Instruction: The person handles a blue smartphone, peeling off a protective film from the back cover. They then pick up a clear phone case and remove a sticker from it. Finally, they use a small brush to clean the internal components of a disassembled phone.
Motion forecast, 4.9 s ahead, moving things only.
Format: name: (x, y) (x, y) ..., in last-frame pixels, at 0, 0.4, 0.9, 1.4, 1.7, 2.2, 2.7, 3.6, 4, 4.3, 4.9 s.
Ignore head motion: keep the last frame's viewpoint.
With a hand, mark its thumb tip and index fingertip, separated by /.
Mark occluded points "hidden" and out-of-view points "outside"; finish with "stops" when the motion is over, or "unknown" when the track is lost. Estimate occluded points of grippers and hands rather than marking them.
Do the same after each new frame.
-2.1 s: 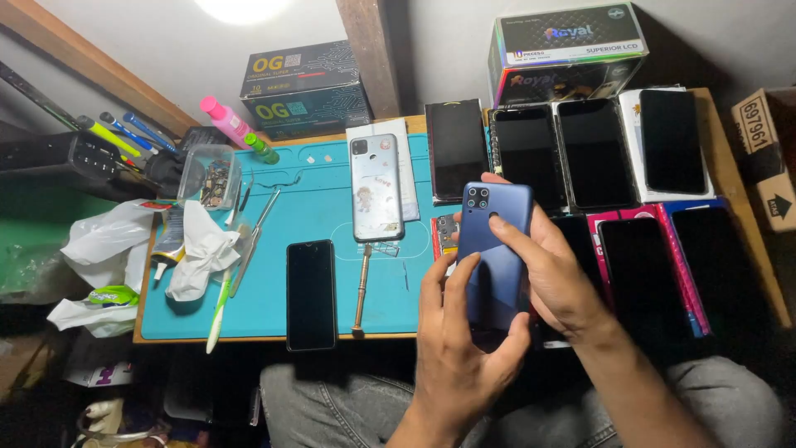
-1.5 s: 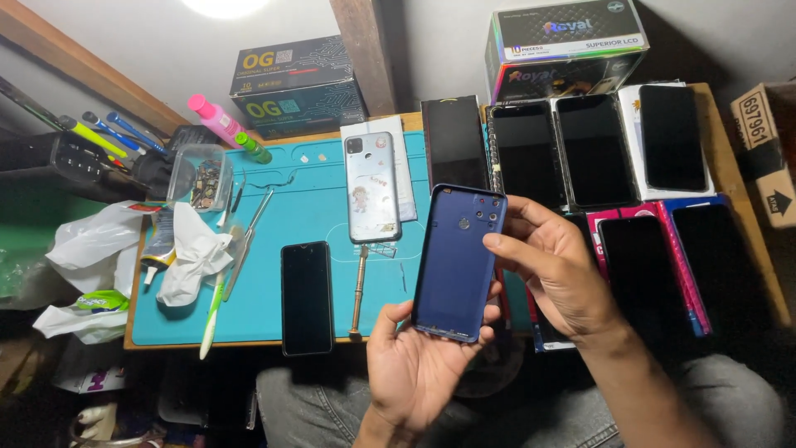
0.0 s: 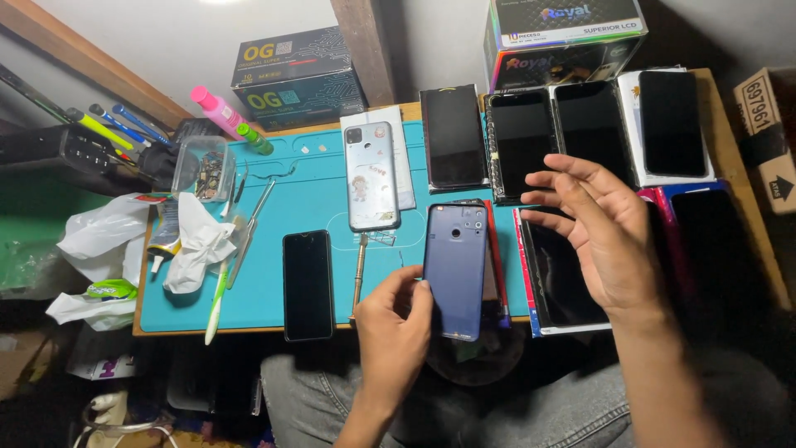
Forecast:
blue phone back cover: (454, 271) (462, 269) (458, 269) (454, 269) (455, 269) (486, 251) (456, 265) (490, 288) (484, 285) (484, 280) (493, 281)
tiny dark phone side button: (402, 259) (402, 259) hidden hidden hidden hidden hidden hidden (411, 235) hidden hidden
left hand: (423, 282)/(433, 274) (432, 281)/(433, 268) (392, 269)/(396, 259) (387, 271)/(402, 259) (399, 261)/(406, 264) (394, 237)/(395, 240) (426, 273)/(431, 270) (438, 262)/(442, 258) (416, 244)/(419, 219) (435, 244)/(439, 234) (425, 253)/(444, 243)
right hand: (561, 182)/(547, 162) (544, 190)/(531, 169) (520, 206)/(520, 178) (479, 272)/(508, 295) (474, 276)/(500, 298) (513, 252)/(527, 263) (479, 255)/(483, 257) (487, 250)/(474, 244) (496, 252)/(482, 239) stops

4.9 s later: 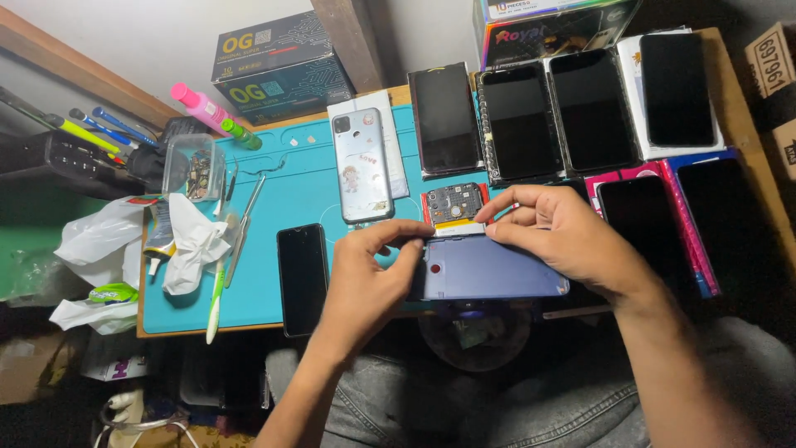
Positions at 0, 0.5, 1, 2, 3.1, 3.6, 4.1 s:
blue phone back cover: (490, 269) (485, 227) (481, 231) (480, 241) (469, 261) (473, 256) (471, 255)
left hand: (418, 243)/(437, 232) (421, 235)/(434, 235) (430, 243)/(429, 238) (428, 250)/(431, 254) (422, 277)/(427, 275) (418, 263)/(432, 266) (423, 270)/(430, 264)
right hand: (492, 234)/(480, 220) (527, 207)/(494, 161) (525, 213)/(487, 165) (515, 220)/(484, 175) (500, 240)/(465, 194) (507, 233)/(473, 189) (502, 232)/(470, 189)

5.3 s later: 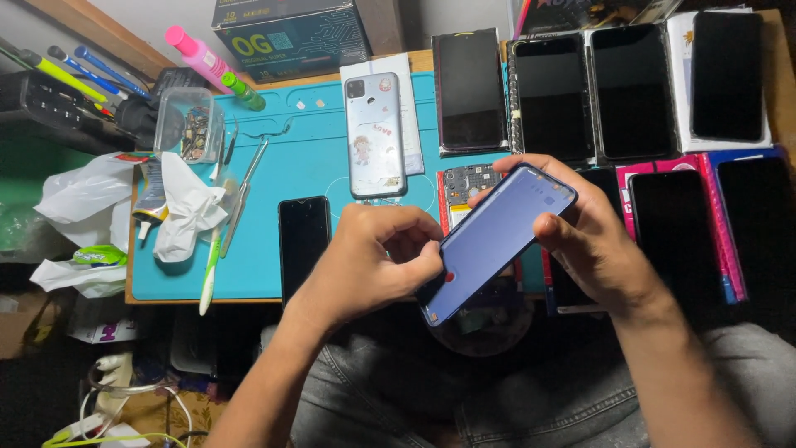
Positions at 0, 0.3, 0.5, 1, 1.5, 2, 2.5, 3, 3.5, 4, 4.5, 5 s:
blue phone back cover: (495, 244) (498, 244) (502, 239) (489, 245) (495, 249) (514, 237) (509, 237) (505, 236) (512, 235) (502, 193) (459, 227) (495, 248)
left hand: (434, 252)/(441, 252) (438, 251)/(444, 252) (439, 245)/(446, 242) (443, 241)/(447, 242) (451, 236)/(453, 241) (441, 221)/(450, 226) (440, 248)/(442, 255) (448, 235)/(447, 243) (458, 238)/(448, 249) (414, 232)/(435, 251) (423, 219)/(436, 221) (463, 230)/(455, 192)
right hand: (540, 224)/(498, 169) (542, 226)/(500, 171) (549, 218)/(504, 167) (529, 228)/(496, 172) (524, 242)/(496, 175) (553, 228)/(518, 165) (553, 223)/(517, 166) (555, 218)/(517, 165) (567, 224)/(523, 165) (560, 190)/(550, 151) (494, 233)/(499, 179) (511, 256)/(518, 184)

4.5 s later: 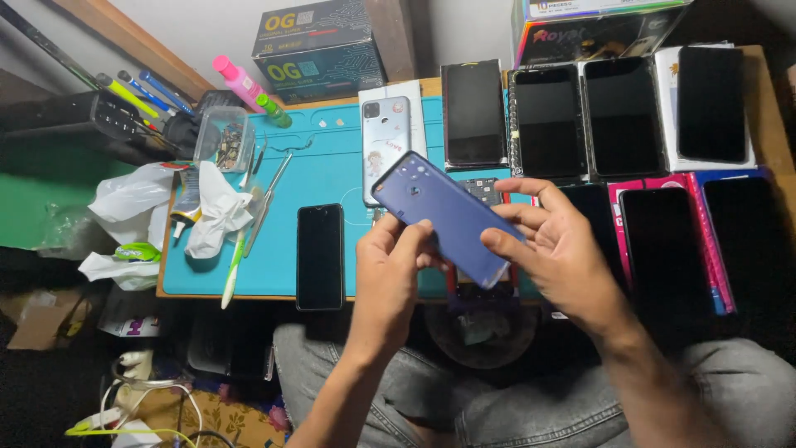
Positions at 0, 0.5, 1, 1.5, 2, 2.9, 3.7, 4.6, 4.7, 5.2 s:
blue phone back cover: (448, 219) (484, 244) (486, 237) (456, 256) stops
silver phone back cover with stickers: (386, 148) (386, 148) (386, 148) (386, 150) (429, 181) (467, 273) (495, 243) (490, 216) (492, 214) (479, 218)
left hand: (425, 223)/(437, 225) (461, 235)/(457, 202) (464, 233)/(453, 201) (422, 190)/(374, 155) (454, 247)/(412, 191) (411, 221)/(423, 215) (413, 225)/(426, 215) (385, 372)/(435, 381) (406, 303)/(429, 302) (344, 241)/(353, 234)
right hand: (488, 237)/(496, 190) (508, 262)/(516, 197) (507, 255)/(519, 194) (516, 219)/(534, 178) (493, 215)/(496, 166) (489, 259)/(477, 221) (501, 238)/(464, 198) (533, 197)/(473, 184) (532, 197)/(475, 181) (510, 193)/(467, 168)

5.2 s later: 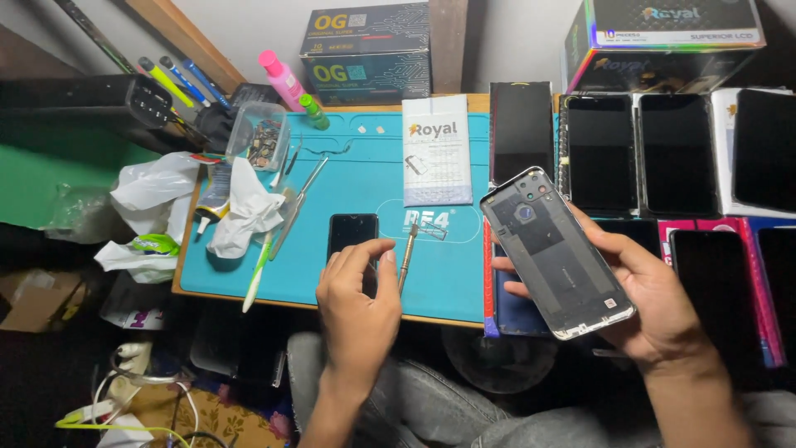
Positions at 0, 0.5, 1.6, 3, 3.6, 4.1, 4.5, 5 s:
silver phone back cover with stickers: (556, 253) (478, 269) (562, 237) (618, 227) (625, 227) (621, 228) (620, 232) (627, 234)
curved metal tweezers: (287, 225) (287, 225) (371, 229) (491, 345) (456, 327) (466, 349) (500, 400) (501, 388)
left hand: (387, 256)/(395, 249) (298, 241)/(302, 232) (398, 247)/(405, 237) (502, 355)/(511, 352) (479, 339)/(474, 325) (466, 346)/(477, 318) (478, 398)/(507, 365) (514, 389)/(515, 368)
right hand: (586, 228)/(534, 194) (495, 239)/(455, 218) (595, 210)/(536, 196) (671, 204)/(580, 186) (676, 208)/(589, 185) (674, 208)/(586, 185) (673, 213)/(582, 188) (681, 215)/(588, 191)

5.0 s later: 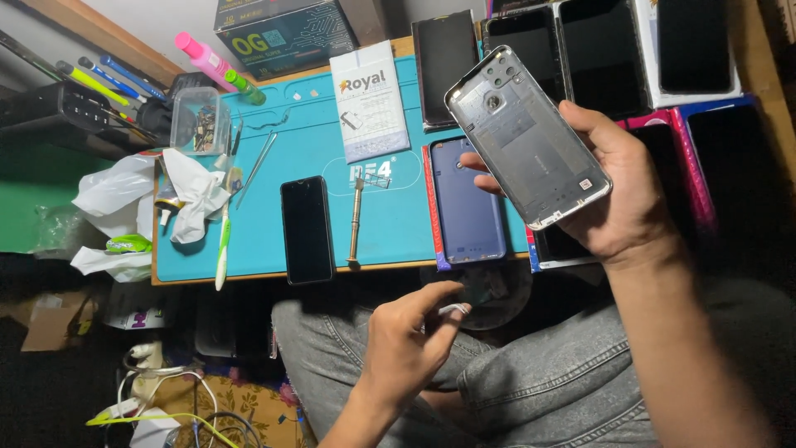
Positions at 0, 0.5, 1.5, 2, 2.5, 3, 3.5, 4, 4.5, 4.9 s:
silver phone back cover with stickers: (527, 137) (478, 212) (462, 188) (480, 193) (510, 177) (520, 170) (525, 171) (527, 175) stops
curved metal tweezers: (446, 311) (343, 193) (367, 182) (415, 181) (445, 164) (468, 162) (476, 161) (484, 157) stops
left hand: (462, 311)/(461, 292) (385, 199)/(375, 175) (405, 174)/(399, 161) (443, 162)/(450, 162) (459, 153)/(458, 165) (487, 154)/(480, 133) (497, 150)/(494, 126) (501, 157)/(499, 129) (504, 152)/(504, 134) (505, 154)/(504, 141)
right hand: (564, 104)/(491, 104) (486, 161)/(430, 169) (476, 177)/(440, 153) (477, 177)/(471, 149) (502, 149)/(499, 125) (504, 140)/(516, 119) (504, 142)/(517, 123) (510, 146)/(513, 130) (517, 159)/(520, 132) (517, 159)/(520, 131)

